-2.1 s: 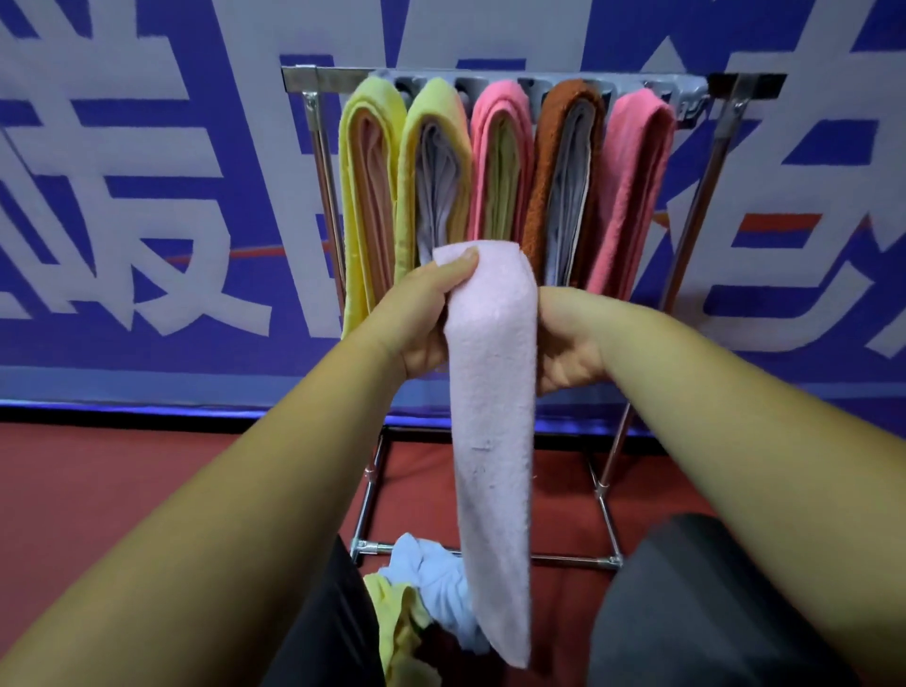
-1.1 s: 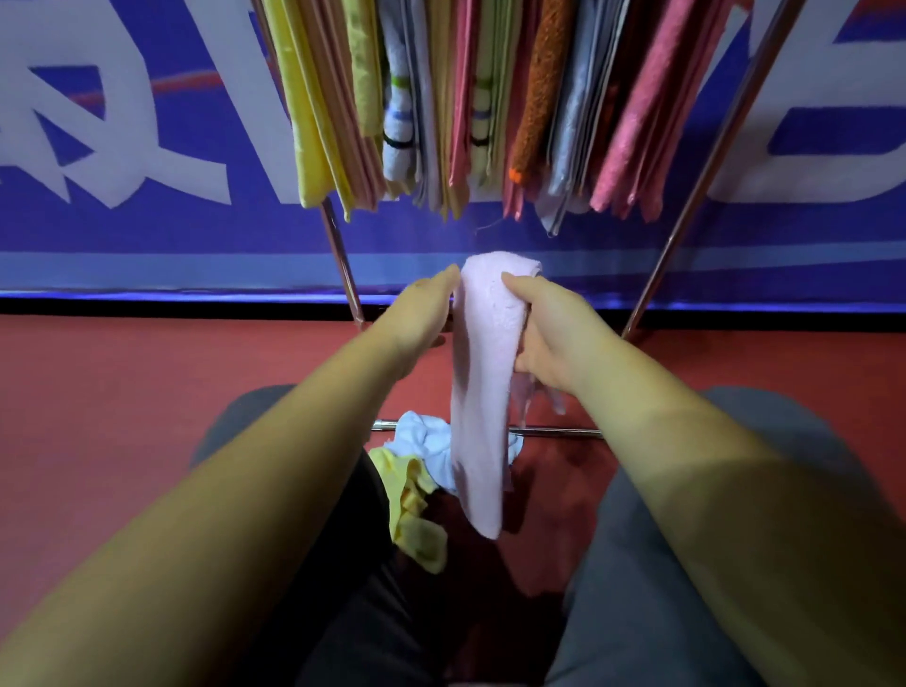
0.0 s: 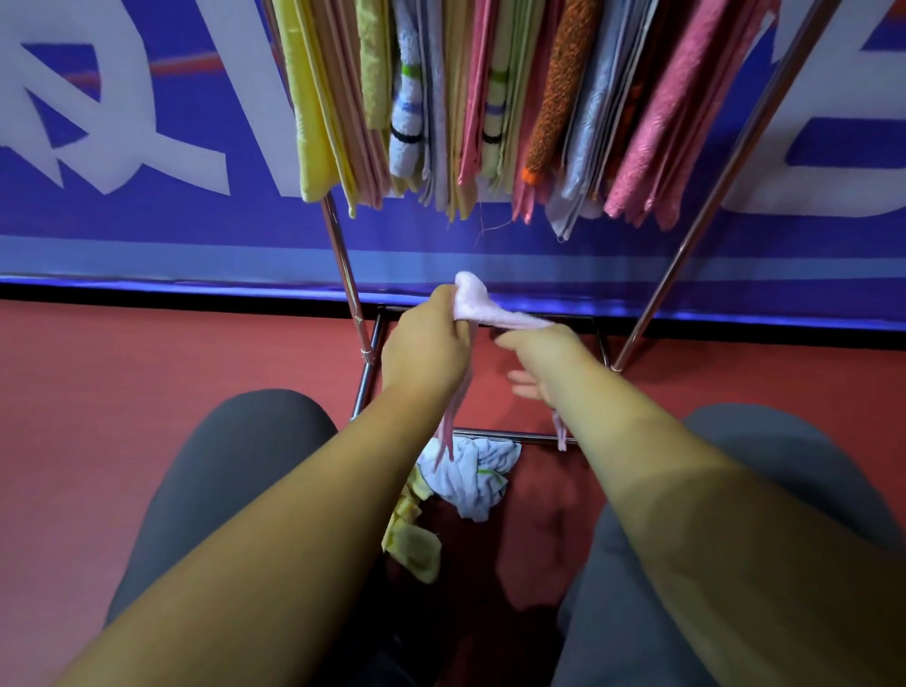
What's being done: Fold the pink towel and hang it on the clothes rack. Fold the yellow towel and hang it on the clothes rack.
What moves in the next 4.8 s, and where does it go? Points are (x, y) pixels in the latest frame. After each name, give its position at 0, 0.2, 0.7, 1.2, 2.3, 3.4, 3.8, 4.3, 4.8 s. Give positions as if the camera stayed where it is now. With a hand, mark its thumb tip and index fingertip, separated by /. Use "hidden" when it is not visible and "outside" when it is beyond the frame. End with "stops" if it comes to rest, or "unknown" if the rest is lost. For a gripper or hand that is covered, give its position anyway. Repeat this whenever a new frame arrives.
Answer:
pale pink towel: (478, 303) (489, 316) (497, 278) (607, 217) outside (731, 18) (722, 47) outside outside
left hand: (457, 306)/(461, 301) (482, 304)/(485, 308) (473, 290)/(473, 229) (618, 59)/(614, 53) outside outside outside outside (641, 193)/(634, 169)
right hand: (490, 339)/(499, 332) (502, 339)/(542, 330) (523, 303)/(502, 277) (740, 60)/(691, 70) outside outside outside outside (698, 106)/(705, 87)

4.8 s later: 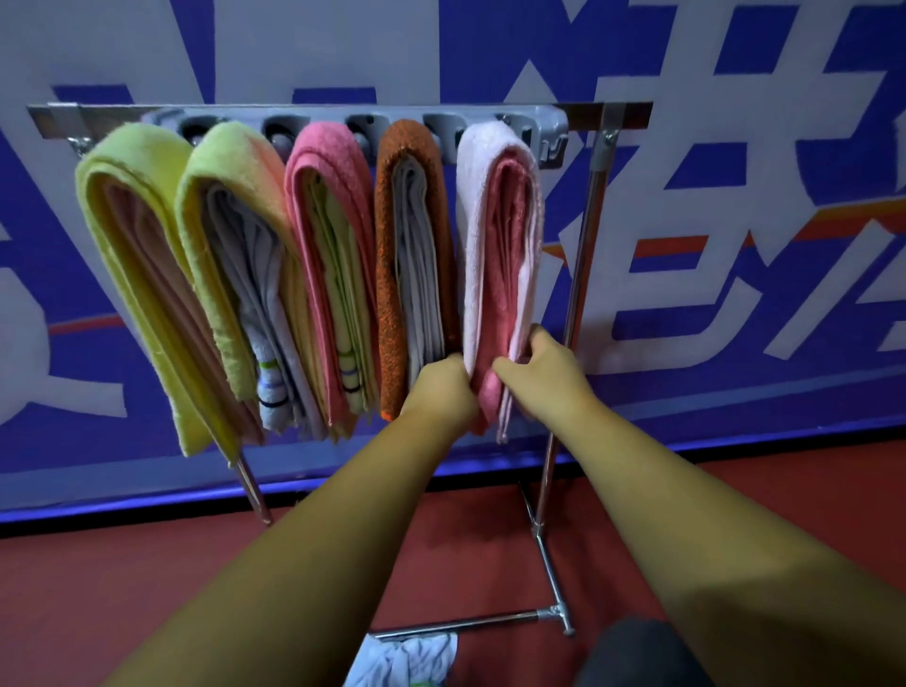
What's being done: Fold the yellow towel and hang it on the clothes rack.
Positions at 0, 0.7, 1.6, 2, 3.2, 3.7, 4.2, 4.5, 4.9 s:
yellow towel with red stripes: outside outside outside outside outside (298, 677) (288, 630) (275, 591) (307, 484)
left hand: (481, 417)/(475, 395) (410, 556)/(415, 566) outside outside (331, 675)/(334, 658) (329, 580)/(337, 552) (310, 448)/(322, 412) (277, 317)/(270, 289) (131, 188)/(133, 211)
right hand: (499, 361)/(503, 345) (453, 552)/(451, 563) outside outside (355, 684)/(352, 645) (351, 581)/(360, 577) (340, 470)/(358, 462) (343, 315)/(383, 295) (428, 11)/(464, 57)

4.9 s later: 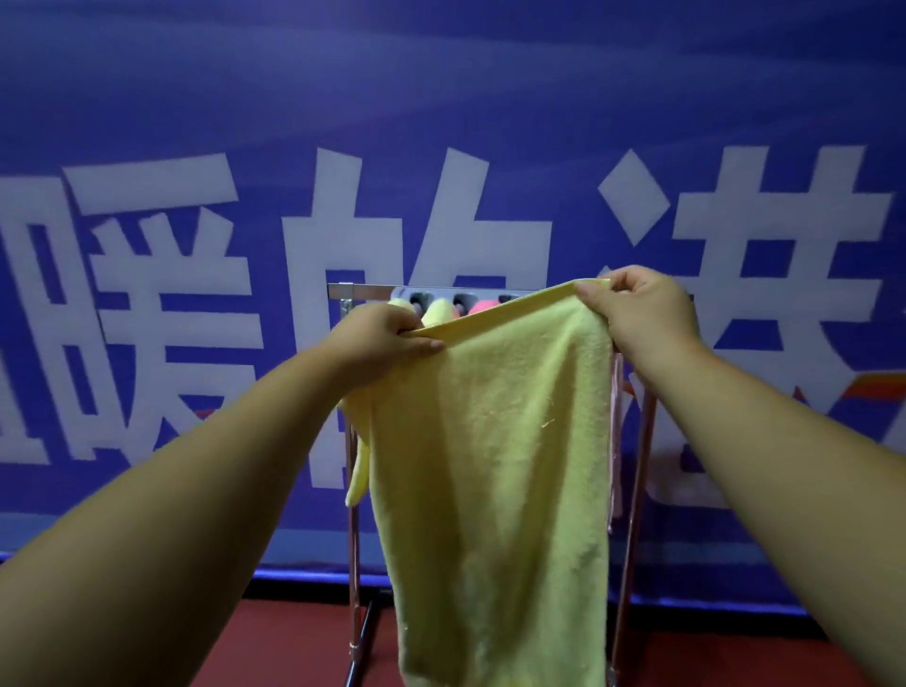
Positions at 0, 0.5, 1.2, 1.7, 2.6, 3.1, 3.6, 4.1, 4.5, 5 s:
yellow towel with red stripes: (495, 489) (511, 470) (467, 465) (475, 444) (451, 433) (476, 457) (483, 475) (493, 479) (508, 472) (520, 467)
left hand: (444, 335)/(429, 343) (377, 323)/(387, 321) (460, 296)/(466, 294) (452, 331)/(452, 320) (438, 224)/(420, 236) (439, 272)/(414, 283) (492, 289)/(472, 300) (487, 321)/(505, 304) (524, 316)/(507, 302) (517, 353)/(524, 362)
right hand: (580, 279)/(591, 293) (628, 252)/(612, 256) (482, 273)/(463, 280) (496, 241)/(491, 241) (537, 238)/(532, 248) (526, 277)/(524, 281) (504, 289)/(504, 294) (514, 301)/(504, 295) (525, 301)/(517, 304) (552, 297)/(544, 294)

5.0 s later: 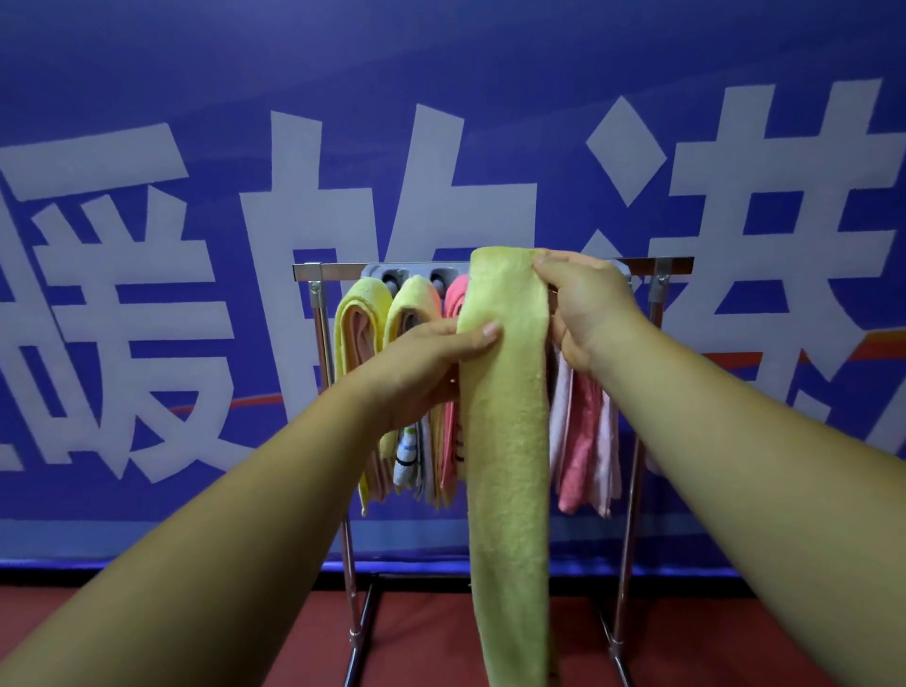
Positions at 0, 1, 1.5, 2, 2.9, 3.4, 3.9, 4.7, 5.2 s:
yellow towel with red stripes: (507, 460) (482, 534) (489, 634) (485, 558) (483, 629) (514, 553) (584, 494) (659, 377) (633, 401)
left hand: (496, 334)/(506, 344) (480, 402)/(478, 436) (476, 641)/(488, 627) (467, 592)/(462, 601) (478, 579)/(467, 559) (466, 543)/(462, 532) (557, 392)/(550, 385) (628, 268)/(625, 256) (635, 303)/(622, 289)
right hand: (535, 267)/(526, 264) (472, 476)/(467, 456) (500, 568)/(499, 566) (507, 544)/(503, 539) (515, 573)/(506, 576) (538, 528)/(532, 524) (613, 385)/(605, 391) (672, 272)/(671, 283) (661, 312)/(658, 322)

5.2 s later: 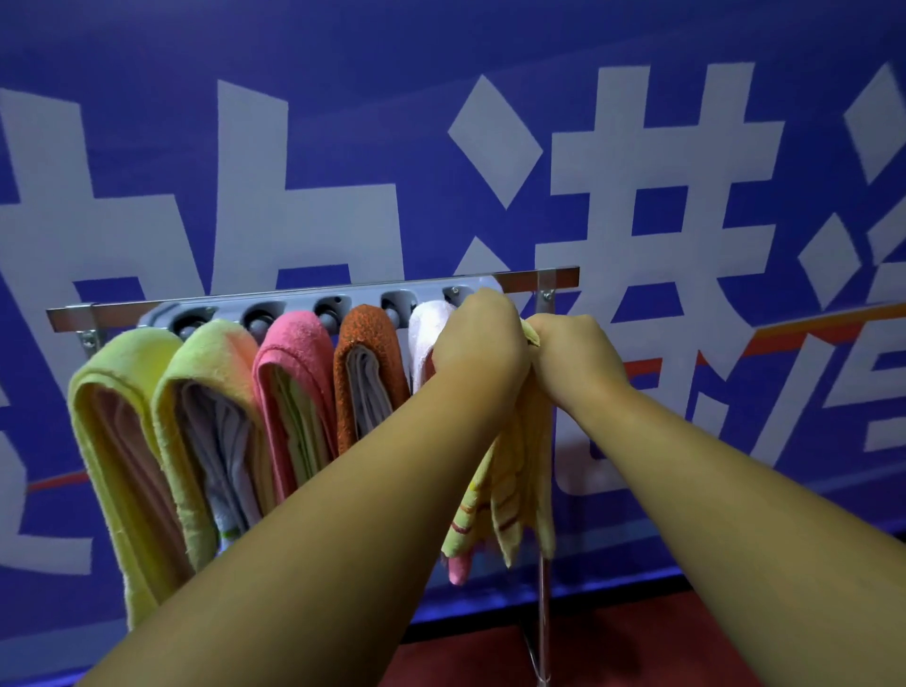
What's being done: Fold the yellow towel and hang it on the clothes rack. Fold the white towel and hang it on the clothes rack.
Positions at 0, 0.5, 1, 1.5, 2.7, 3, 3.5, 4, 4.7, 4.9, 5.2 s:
yellow towel with red stripes: (512, 460) (516, 410) (506, 410) (506, 421) (515, 401) (521, 427) (508, 425) (486, 531) stops
left hand: (504, 339)/(492, 318) (516, 417)/(510, 406) (516, 511)/(500, 488) (491, 538)/(456, 496) (520, 435)/(502, 454) (497, 448)/(490, 458) (508, 501)/(494, 516) (458, 639)/(457, 644) outside outside outside
right hand: (540, 342)/(536, 356) (526, 409)/(521, 405) (519, 466)/(526, 470) (554, 454)/(550, 470) (529, 432)/(521, 401) (540, 438)/(529, 420) (527, 471)/(527, 481) (511, 606)/(516, 625) outside unknown

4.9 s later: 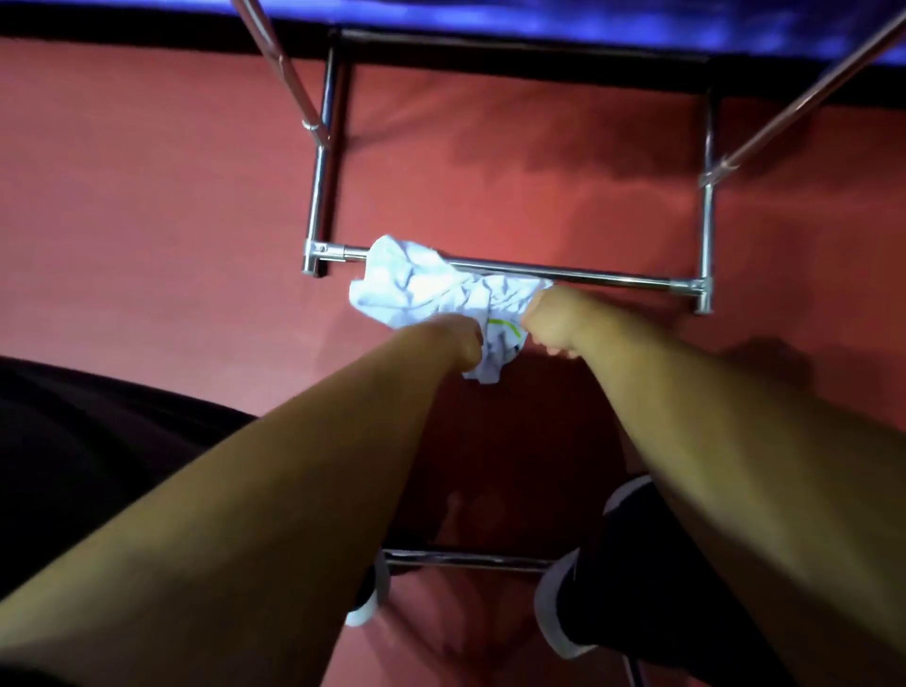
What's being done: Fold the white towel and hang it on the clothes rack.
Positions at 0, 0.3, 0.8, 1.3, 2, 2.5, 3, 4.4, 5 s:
white towel with stripes: (446, 297) (445, 303) (449, 294) (463, 293) (508, 116) (601, 243) (537, 345) (511, 301) (489, 311)
left hand: (466, 352)/(471, 345) (476, 379)/(479, 342) (489, 336)/(481, 340) (472, 262)/(472, 258) (368, 57)/(356, 48) unknown

